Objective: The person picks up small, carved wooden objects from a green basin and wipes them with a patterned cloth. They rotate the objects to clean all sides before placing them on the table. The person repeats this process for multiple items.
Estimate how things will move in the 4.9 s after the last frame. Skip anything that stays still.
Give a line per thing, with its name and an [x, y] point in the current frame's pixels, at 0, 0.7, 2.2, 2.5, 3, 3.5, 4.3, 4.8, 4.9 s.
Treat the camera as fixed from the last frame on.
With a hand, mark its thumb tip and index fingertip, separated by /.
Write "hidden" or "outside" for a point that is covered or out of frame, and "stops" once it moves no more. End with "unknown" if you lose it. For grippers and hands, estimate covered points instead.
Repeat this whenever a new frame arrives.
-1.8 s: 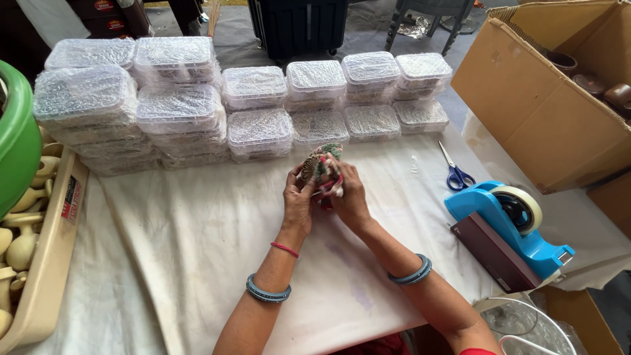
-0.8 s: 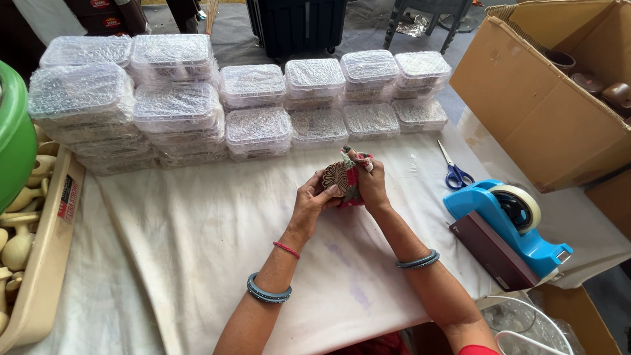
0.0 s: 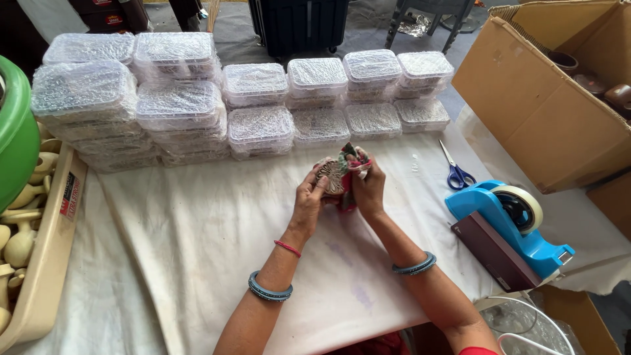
carved wooden printing block: [331, 177] [322, 175] [328, 172] [323, 169] [323, 179] [315, 180] [313, 177] stops
red and green patterned cloth: [350, 178] [340, 170] [358, 180] [342, 183] [350, 171] [334, 175] [334, 177] [335, 180] [325, 186]
left hand: [323, 175]/[328, 161] [326, 180]/[322, 163] [330, 181]/[300, 154] [321, 175]/[313, 161] [308, 173]/[315, 169] [303, 171]/[311, 165] [297, 169]/[308, 162] stops
right hand: [347, 160]/[351, 155] [344, 178]/[343, 157] [360, 162]/[363, 155] [335, 168]/[335, 159] [349, 160]/[353, 156] [328, 192]/[329, 169] [327, 190]/[329, 170] [328, 190]/[331, 171] [321, 197]/[322, 177]

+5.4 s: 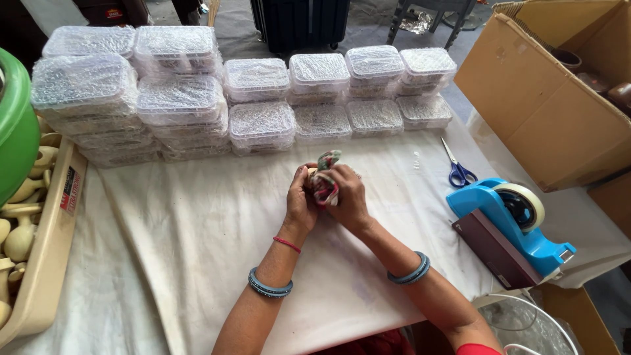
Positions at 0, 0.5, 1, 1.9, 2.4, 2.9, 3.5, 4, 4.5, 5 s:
red and green patterned cloth: [325, 181] [336, 174] [339, 183] [318, 187] [324, 182] [325, 178] [317, 192] stops
right hand: [322, 197]/[323, 173] [335, 179]/[334, 163] [325, 175]/[327, 163] [313, 201]/[318, 177] [320, 195]/[324, 169] [323, 192]/[328, 164] [312, 208]/[313, 185] [311, 208]/[309, 185] [312, 204]/[314, 176] [307, 215]/[307, 183]

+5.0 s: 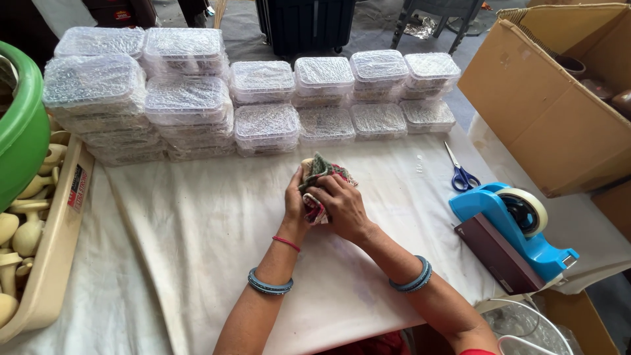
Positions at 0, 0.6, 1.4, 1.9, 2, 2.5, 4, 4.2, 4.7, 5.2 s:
carved wooden printing block: [309, 170] [310, 173] [313, 168] [320, 182] [320, 183] [324, 183] [312, 167] [311, 166] [315, 166] [314, 162]
red and green patterned cloth: [318, 191] [320, 195] [319, 190] [347, 184] [348, 185] [347, 186] [335, 193] stops
left hand: [302, 167]/[321, 165] [294, 168]/[312, 162] [303, 167]/[324, 165] [305, 169]/[321, 170] [306, 167]/[321, 171] [311, 168]/[326, 173] [295, 164]/[310, 159] [294, 163]/[310, 158] [297, 165]/[310, 160] [298, 166]/[305, 161]
right hand: [311, 216]/[312, 185] [314, 214]/[313, 190] [313, 208]/[313, 183] [344, 167]/[343, 163] [341, 169]/[337, 164] [339, 170]/[335, 162] [321, 183]/[323, 181] [321, 183]/[323, 178] [327, 177]/[330, 170] [330, 173]/[330, 169]

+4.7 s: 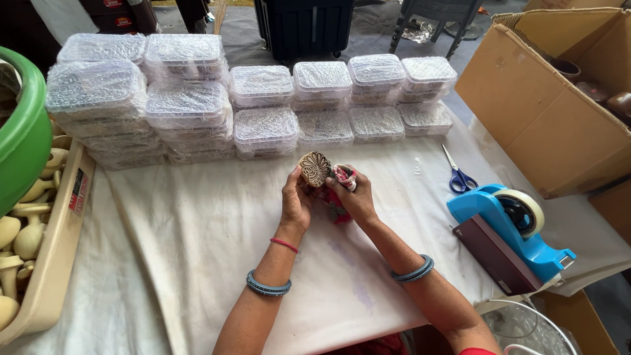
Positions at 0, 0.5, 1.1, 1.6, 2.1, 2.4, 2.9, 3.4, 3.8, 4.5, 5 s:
carved wooden printing block: [314, 169] [314, 165] [308, 161] [312, 162] [316, 166] [315, 167] [325, 176] [326, 182] [316, 170] stops
red and green patterned cloth: [339, 191] [338, 192] [331, 196] [323, 197] [317, 199] [342, 193] [351, 183] [351, 184] [345, 184] stops
left hand: [297, 167]/[310, 163] [297, 169]/[305, 163] [294, 168]/[300, 161] [298, 169]/[303, 160] [301, 170]/[306, 162] [297, 170]/[302, 164] [308, 170]/[317, 168] [316, 173]/[324, 170] [300, 169]/[305, 162] stops
right hand: [326, 179]/[330, 173] [330, 176]/[329, 171] [319, 187]/[320, 180] [312, 193]/[314, 184] [308, 206]/[307, 189] [340, 205]/[339, 191] [342, 167]/[338, 165] [341, 172]/[339, 168] [330, 182]/[330, 174] [314, 215]/[311, 190] [332, 199]/[330, 179]

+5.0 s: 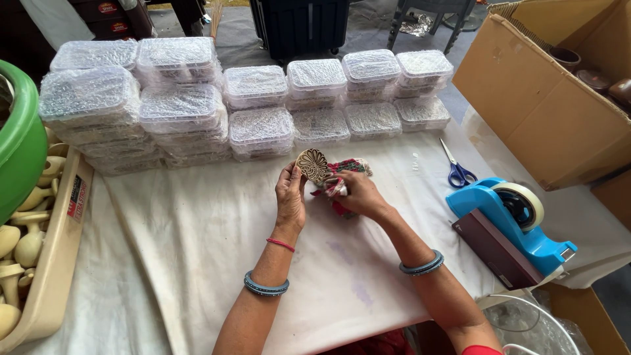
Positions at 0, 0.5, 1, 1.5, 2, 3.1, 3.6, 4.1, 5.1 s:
carved wooden printing block: [312, 165] [323, 170] [314, 177] [314, 174] [316, 170] [312, 178] [307, 178] [307, 180] [311, 185]
red and green patterned cloth: [342, 183] [349, 172] [340, 180] [341, 178] [344, 179] [338, 180] [337, 176] [322, 191] [327, 188]
left hand: [296, 168]/[300, 161] [308, 169]/[312, 162] [305, 167]/[309, 167] [293, 164]/[308, 157] [319, 182]/[313, 154] [304, 181]/[308, 162] [290, 166]/[311, 162] [291, 165]/[317, 169] [301, 167]/[323, 178]
right hand: [332, 196]/[329, 176] [340, 165]/[340, 151] [327, 184]/[324, 161] [328, 177]/[328, 159] [331, 177]/[332, 156] [322, 182]/[322, 160] [327, 176]/[331, 155] [315, 208]/[311, 180] [327, 194]/[324, 170]

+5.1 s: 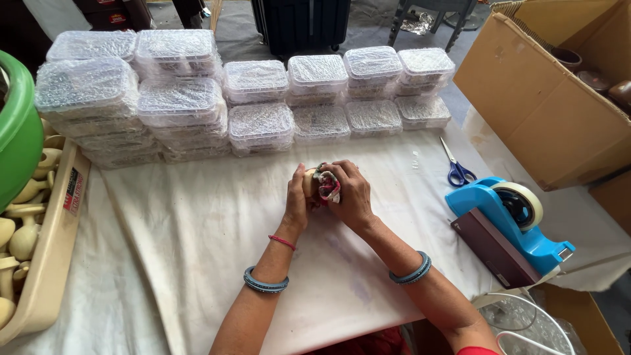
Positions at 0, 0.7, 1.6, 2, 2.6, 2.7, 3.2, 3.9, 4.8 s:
carved wooden printing block: [311, 182] [315, 184] [301, 177] [306, 179] [324, 179] [319, 178] [318, 180] [295, 175] [327, 167]
red and green patterned cloth: [327, 185] [331, 183] [321, 192] [328, 185] [343, 180] [342, 180] [339, 180] [315, 199] [329, 210]
left hand: [301, 164]/[323, 176] [304, 166]/[322, 182] [282, 166]/[309, 165] [287, 165]/[314, 164] [317, 172]/[327, 167] [326, 175]/[324, 163] [332, 178]/[325, 160] [277, 161]/[290, 152] [305, 166]/[309, 153]
right hand: [326, 192]/[324, 168] [332, 191]/[326, 166] [321, 202]/[317, 179] [329, 192]/[322, 172] [340, 169]/[338, 158] [338, 169]/[335, 160] [334, 176]/[329, 164] [313, 210]/[310, 198] [338, 170]/[338, 161]

